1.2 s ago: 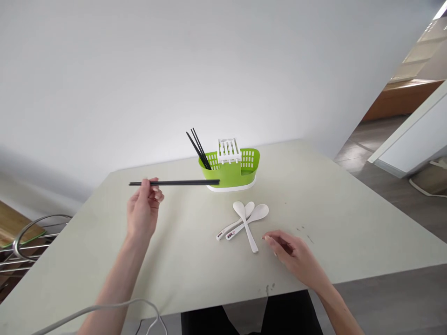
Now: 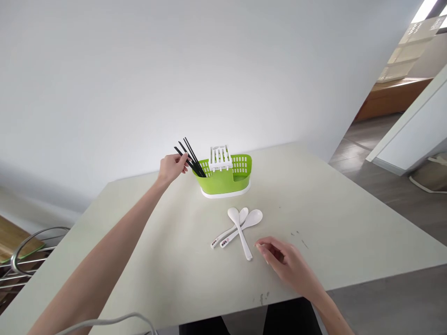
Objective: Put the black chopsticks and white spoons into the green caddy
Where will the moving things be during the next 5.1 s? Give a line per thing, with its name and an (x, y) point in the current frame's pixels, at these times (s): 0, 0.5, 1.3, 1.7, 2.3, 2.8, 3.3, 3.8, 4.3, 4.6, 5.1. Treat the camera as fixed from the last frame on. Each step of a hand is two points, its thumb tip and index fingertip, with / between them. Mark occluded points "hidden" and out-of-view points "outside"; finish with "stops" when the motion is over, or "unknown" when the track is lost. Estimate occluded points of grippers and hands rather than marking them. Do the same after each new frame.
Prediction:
white plastic spoon: (240, 232) (240, 232) (240, 232) (240, 232) (236, 234) (229, 237) (232, 232) (228, 238) (232, 237) stops
left hand: (189, 154)/(190, 164) (191, 157)/(185, 162) (213, 208)/(212, 216) (211, 211)/(212, 218) (212, 214)/(212, 220) (212, 214)/(213, 220) (210, 213)/(212, 218) (216, 225)/(221, 214) (212, 223)/(219, 220) (217, 226)/(220, 225) (222, 230)/(219, 227)
right hand: (261, 245)/(257, 254) (259, 245)/(257, 253) (256, 244)/(256, 250) (248, 242)/(252, 245) (238, 246)/(245, 247) (232, 248)/(241, 256) (232, 251)/(241, 263) (230, 256)/(241, 272) (234, 250)/(242, 266) (237, 248)/(242, 264) (237, 248)/(243, 265)

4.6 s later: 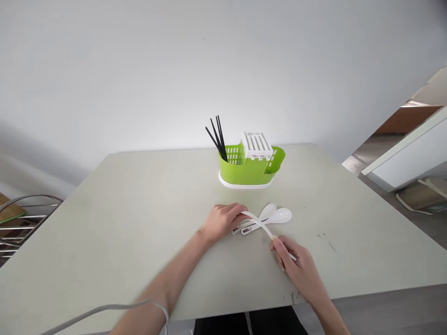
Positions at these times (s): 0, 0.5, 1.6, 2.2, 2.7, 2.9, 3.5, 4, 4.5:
white plastic spoon: (266, 229) (265, 229) (264, 228) (243, 200) (187, 129) (191, 124) (215, 139) (212, 146) (218, 148)
left hand: (247, 214)/(245, 214) (252, 220)/(244, 216) (251, 219)/(246, 217) (228, 196)/(232, 195) (171, 145)/(175, 144) (171, 135)/(171, 130) (194, 137)/(198, 132) (200, 143)/(205, 142) (210, 142)/(217, 145)
right hand: (274, 240)/(274, 257) (273, 240)/(275, 258) (274, 240)/(273, 257) (285, 236)/(277, 221) (279, 240)/(268, 230) (279, 240)/(268, 233) (278, 241)/(266, 237) (277, 242)/(266, 241) (276, 241)/(265, 241)

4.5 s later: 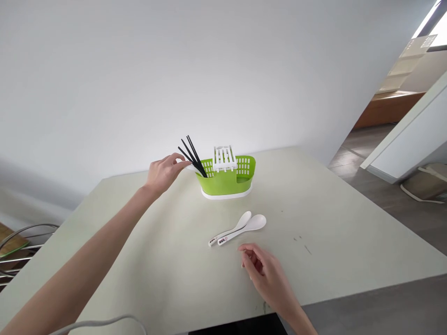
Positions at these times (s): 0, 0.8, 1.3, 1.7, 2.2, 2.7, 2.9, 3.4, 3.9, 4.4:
white plastic spoon: (233, 230) (233, 230) (233, 230) (239, 218) (208, 229) (201, 231) (204, 232) (187, 218) (177, 164) (189, 167)
left hand: (182, 163)/(191, 164) (199, 189)/(202, 182) (244, 225)/(238, 221) (245, 221)/(240, 222) (217, 216)/(217, 206) (205, 219)/(206, 209) (203, 214)/(202, 210) (177, 198)/(176, 198) (160, 159)/(157, 155) (189, 166)/(182, 160)

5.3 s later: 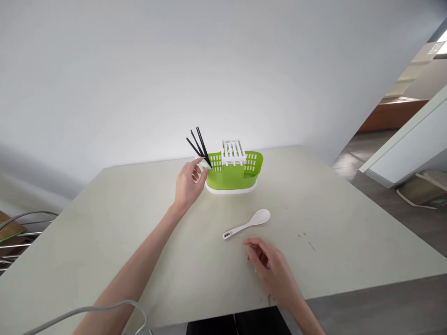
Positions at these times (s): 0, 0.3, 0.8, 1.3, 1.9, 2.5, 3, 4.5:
white plastic spoon: (248, 224) (248, 224) (250, 225) (238, 226) (228, 216) (201, 157) (201, 162) (193, 171)
left hand: (207, 171)/(203, 160) (211, 187)/(208, 176) (251, 230)/(242, 228) (239, 230)/(231, 234) (232, 221)/(227, 227) (201, 191)/(207, 199) (204, 192)/(209, 199) (204, 197)/(207, 204)
right hand: (248, 248)/(243, 248) (248, 247)/(243, 249) (248, 245)/(242, 247) (248, 244)/(245, 246) (242, 211)/(247, 225) (224, 148)/(228, 152) (217, 159)/(217, 162) (224, 175)/(220, 156)

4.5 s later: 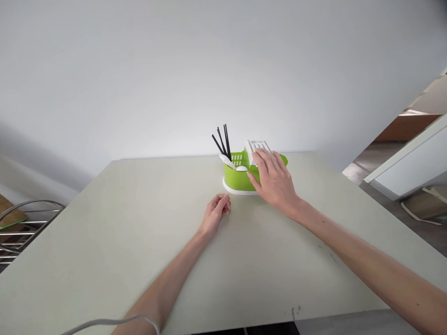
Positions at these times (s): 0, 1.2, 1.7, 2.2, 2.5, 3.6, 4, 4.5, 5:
green and white utensil caddy: (254, 174) (276, 165) stops
left hand: (229, 195)/(229, 203) (200, 201)/(194, 211) (198, 204)/(184, 215) (197, 202)/(182, 215) (198, 205)/(185, 215) (200, 208)/(186, 214) (199, 208)/(186, 215) (200, 209)/(187, 216) (202, 210)/(189, 217)
right hand: (252, 173)/(250, 153) (282, 164)/(281, 147) (261, 201)/(252, 183) (233, 210)/(227, 216) stops

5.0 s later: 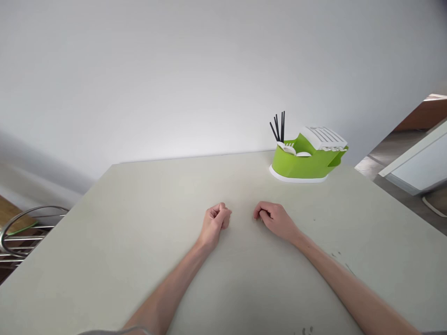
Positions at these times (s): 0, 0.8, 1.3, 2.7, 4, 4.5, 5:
pair of black chopsticks: (275, 133) (275, 133) (275, 133) (222, 143) (191, 165) stops
white plastic spoon: (287, 150) (287, 150) (287, 150) (230, 160) (203, 185) stops
white plastic spoon: (285, 147) (285, 147) (285, 147) (228, 156) (200, 178) stops
white plastic spoon: (303, 154) (303, 154) (303, 154) (243, 166) (219, 188) stops
green and white utensil caddy: (308, 158) (308, 158) (308, 158) (259, 170) (236, 185) stops
left hand: (232, 211)/(217, 219) (233, 210)/(218, 218) (234, 210)/(220, 219) (233, 210)/(220, 220) (234, 208)/(220, 219) (223, 206)/(211, 219) (174, 173)/(175, 183)
right hand: (263, 213)/(257, 220) (265, 206)/(259, 198) unknown

